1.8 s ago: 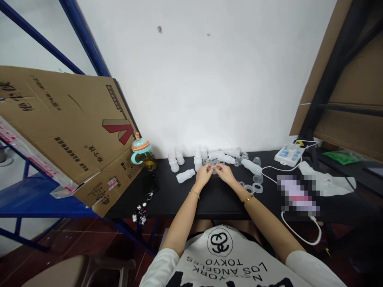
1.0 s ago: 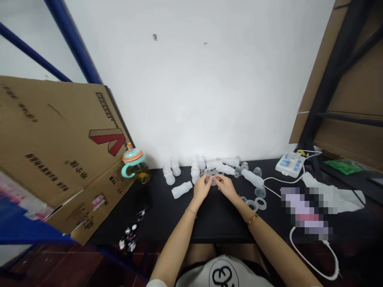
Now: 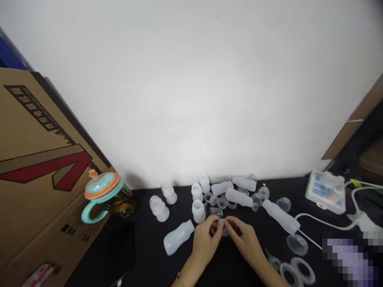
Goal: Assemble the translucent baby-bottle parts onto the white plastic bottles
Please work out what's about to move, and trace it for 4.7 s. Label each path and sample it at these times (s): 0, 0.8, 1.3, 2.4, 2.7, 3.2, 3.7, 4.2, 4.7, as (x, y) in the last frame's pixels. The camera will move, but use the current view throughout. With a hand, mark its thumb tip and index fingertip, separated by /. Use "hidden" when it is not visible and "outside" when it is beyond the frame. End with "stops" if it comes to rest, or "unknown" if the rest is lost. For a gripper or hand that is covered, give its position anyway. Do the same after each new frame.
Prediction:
left hand: (221, 221)/(222, 223) (223, 219)/(223, 218) (223, 221)/(223, 222) (218, 218)/(218, 214) (221, 219)/(220, 219) stops

